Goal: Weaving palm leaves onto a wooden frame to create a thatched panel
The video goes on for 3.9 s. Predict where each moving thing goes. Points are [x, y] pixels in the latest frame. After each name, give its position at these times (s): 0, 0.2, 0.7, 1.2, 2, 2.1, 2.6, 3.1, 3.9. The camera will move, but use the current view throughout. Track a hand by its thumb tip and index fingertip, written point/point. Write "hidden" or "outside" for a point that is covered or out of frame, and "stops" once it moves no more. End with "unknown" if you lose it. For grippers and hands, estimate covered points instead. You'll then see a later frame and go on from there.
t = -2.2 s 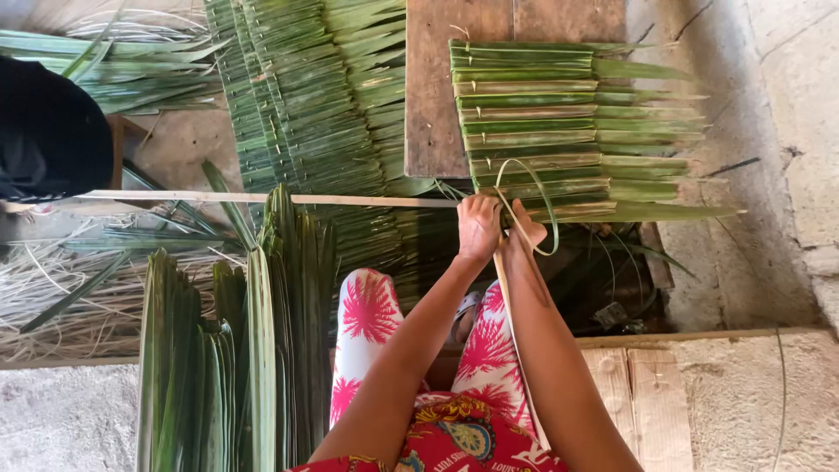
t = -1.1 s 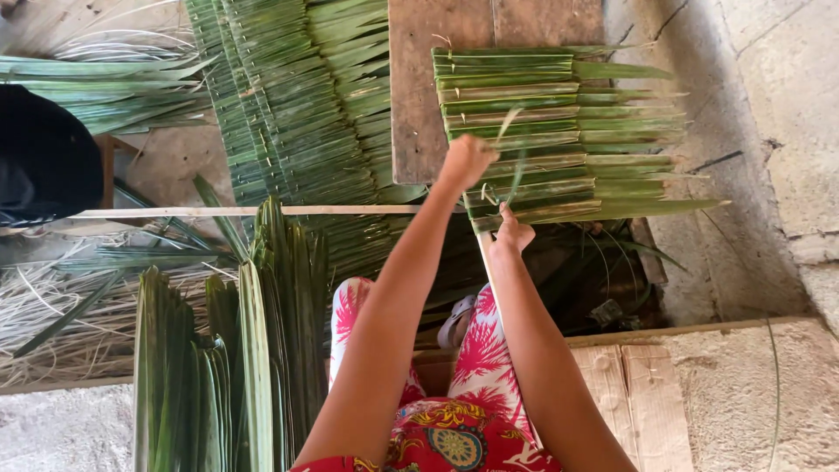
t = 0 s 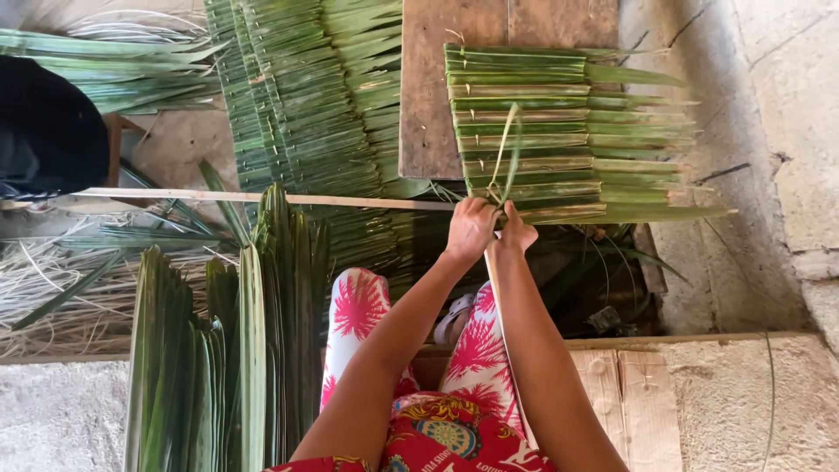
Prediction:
thin flexible stitching strip: [518, 125] [509, 117] [567, 135] [593, 151] [551, 79] stops
left hand: [503, 212]/[494, 213] [518, 209]/[508, 216] [537, 259]/[545, 268] [551, 281]/[552, 286] [459, 293]/[435, 252] [426, 299]/[403, 264] [383, 294]/[375, 281] [285, 351]/[268, 346] [253, 351]/[261, 350]
right hand: [511, 202]/[511, 220] [504, 209]/[511, 206] [508, 235]/[498, 204] [504, 184]/[479, 209] [538, 203]/[502, 212] [550, 211]/[512, 214] [552, 215]/[542, 215] [541, 221]/[531, 216] [537, 232]/[528, 231]

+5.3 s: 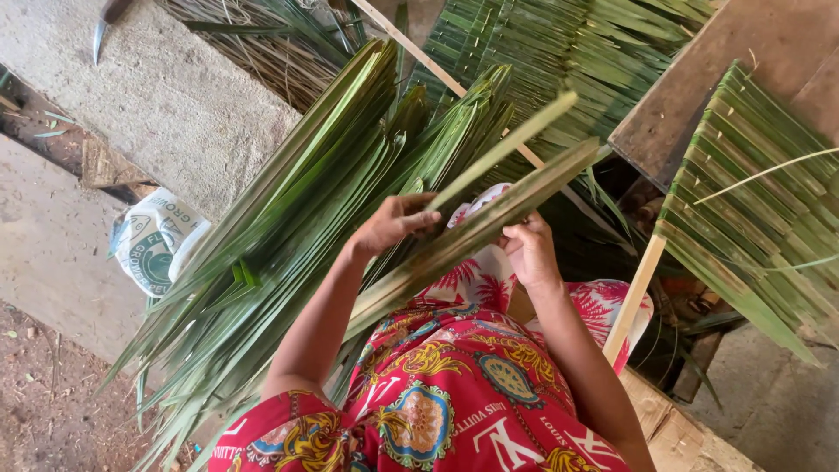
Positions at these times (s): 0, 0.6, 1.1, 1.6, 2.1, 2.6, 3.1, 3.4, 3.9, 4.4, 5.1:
green palm leaf with tan stripes: [452, 246] [439, 268] [435, 272] [436, 270] [436, 273] [429, 275] [439, 275] [445, 276] [447, 275] [462, 274] [364, 129]
narrow tan-edged palm leaf: [426, 210] [358, 210] [359, 219] [356, 220] [357, 210] stops
dark green palm leaf: hidden hidden hidden hidden hidden [356, 240] [439, 243] [446, 247] [449, 246] [470, 245] [380, 92]
left hand: [442, 218]/[441, 198] [409, 187]/[386, 145] [395, 256]/[380, 243] [387, 255]/[371, 233] [388, 255]/[375, 239] [361, 226]/[366, 223] [460, 224]/[467, 210] [477, 219]/[481, 207] [479, 219]/[484, 207] [492, 225]/[483, 189] [549, 248]/[544, 193]
right hand: [500, 227]/[508, 206] [491, 230]/[492, 219] [486, 234]/[488, 225] [488, 232]/[493, 227] [491, 231]/[494, 230] [490, 231]/[492, 227] [479, 241]/[481, 232] [481, 242]/[485, 233] [484, 236]/[488, 234] [523, 210]/[530, 206] [624, 219]/[622, 213]

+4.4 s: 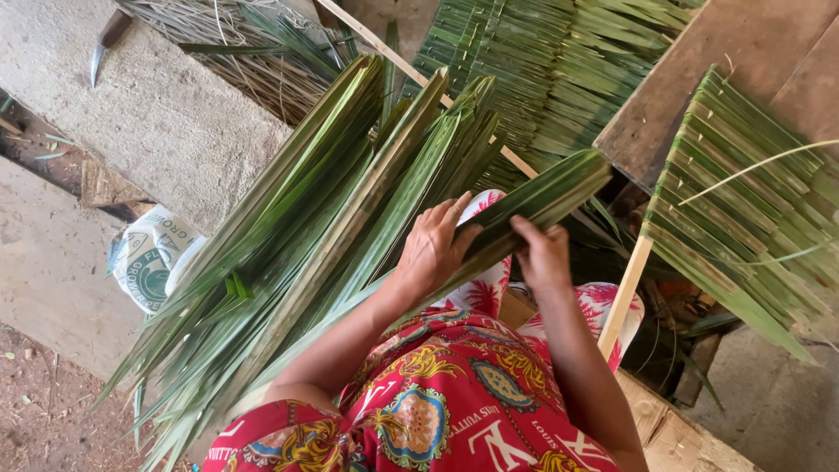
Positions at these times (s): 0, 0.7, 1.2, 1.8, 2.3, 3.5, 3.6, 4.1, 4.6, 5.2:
green palm leaf with tan stripes: [452, 278] [352, 140] [525, 157] [592, 212] [512, 208] [510, 223] [512, 223] [510, 221] [506, 221] [590, 261]
dark green palm leaf: [459, 249] [366, 105] [544, 135] [610, 197] [530, 188] [523, 209] [525, 209] [523, 207] [519, 207] [600, 251]
left hand: [478, 228]/[468, 193] [532, 247]/[522, 193] [555, 274]/[565, 227] [584, 271]/[612, 238] [612, 279]/[647, 248] [593, 274]/[621, 246] [593, 273]/[621, 245] [596, 273]/[614, 241] [588, 238]/[581, 239] [610, 248]/[586, 243]
right hand: [510, 212]/[517, 209] [610, 217]/[608, 212] [672, 290]/[664, 287] [699, 320]/[688, 321] [662, 306]/[649, 308] [662, 272]/[646, 276] [664, 267]/[643, 269] [630, 244]/[618, 264] [627, 245]/[618, 261] [609, 251]/[607, 262]

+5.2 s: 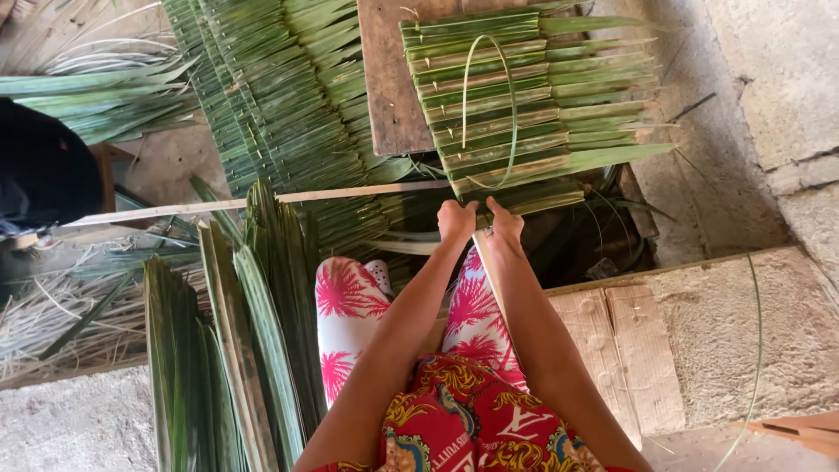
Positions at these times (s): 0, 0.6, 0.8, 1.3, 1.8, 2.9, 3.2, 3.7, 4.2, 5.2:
palm thatch panel on a wooden slat: [503, 105] [493, 111] [499, 114] [502, 117] [503, 107] [504, 96] [503, 96] [490, 100] stops
green palm leaf with tan stripes: [482, 219] [539, 204] [540, 209] [542, 209] [542, 202] [555, 213] [555, 215] [545, 207] [542, 200] [541, 191]
dark green palm leaf: [482, 206] [519, 190] [521, 196] [520, 196] [518, 191] [525, 198] [524, 200] [515, 195] [512, 190] [508, 182]
right hand: [491, 198]/[500, 204] [538, 202]/[541, 225] [561, 183]/[537, 199] [534, 179]/[550, 204] [533, 175]/[553, 195] [547, 180]/[556, 211] [546, 186]/[553, 208] [538, 185]/[547, 204] [534, 177]/[541, 196] [518, 171]/[519, 180]

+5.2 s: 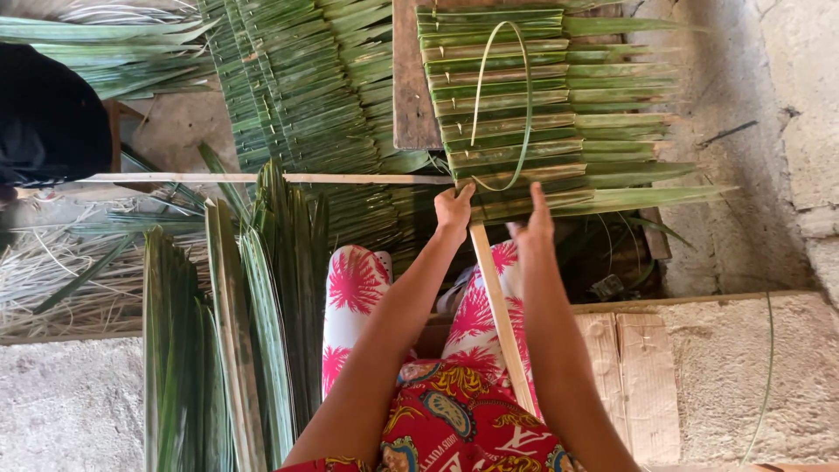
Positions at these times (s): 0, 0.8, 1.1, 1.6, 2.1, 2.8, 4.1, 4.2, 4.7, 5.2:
thin flexible stitching strip: [523, 45] [512, 49] [490, 69] [507, 133] [510, 150] [518, 196] [514, 195] stops
dark green palm leaf: [524, 193] [529, 201] [531, 198] [536, 195] [539, 193] [538, 199] stops
left hand: [471, 185]/[470, 194] [475, 151]/[467, 143] [472, 133]/[465, 129] [478, 179]/[467, 180] [478, 182]/[467, 181] [480, 192]/[472, 191] [464, 224]/[467, 218] [464, 226]/[469, 219] [482, 226]/[480, 226] [473, 226]/[477, 226]
right hand: [536, 182]/[534, 191] [491, 199]/[499, 212] [491, 197]/[500, 208] [492, 194]/[501, 208] [490, 189]/[498, 206] [488, 192]/[496, 206] [495, 191]/[502, 208] stops

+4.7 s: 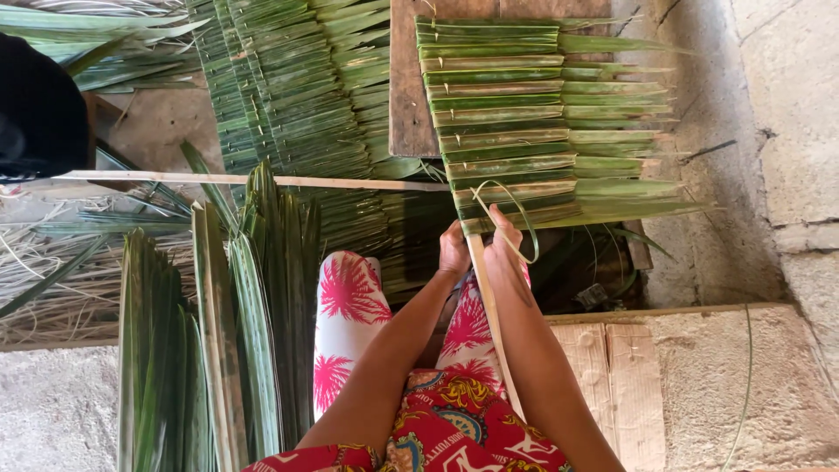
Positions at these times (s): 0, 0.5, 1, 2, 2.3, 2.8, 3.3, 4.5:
thin flexible stitching strip: [522, 210] [520, 211] [515, 213] [502, 142] [503, 133] [494, 134] [490, 143] [565, 161]
left hand: [481, 234]/[479, 234] [471, 234]/[475, 234] [478, 219]/[473, 218] [475, 155]/[468, 169] [484, 160]/[474, 157] [464, 202]/[469, 195] [495, 247]/[487, 251] [533, 281]/[532, 279]
right hand: [490, 202]/[497, 218] [490, 204]/[497, 220] [487, 215]/[491, 220] [490, 209]/[497, 224] [489, 211]/[498, 226] [493, 209]/[500, 226] [491, 208]/[497, 225] [488, 206]/[467, 219]

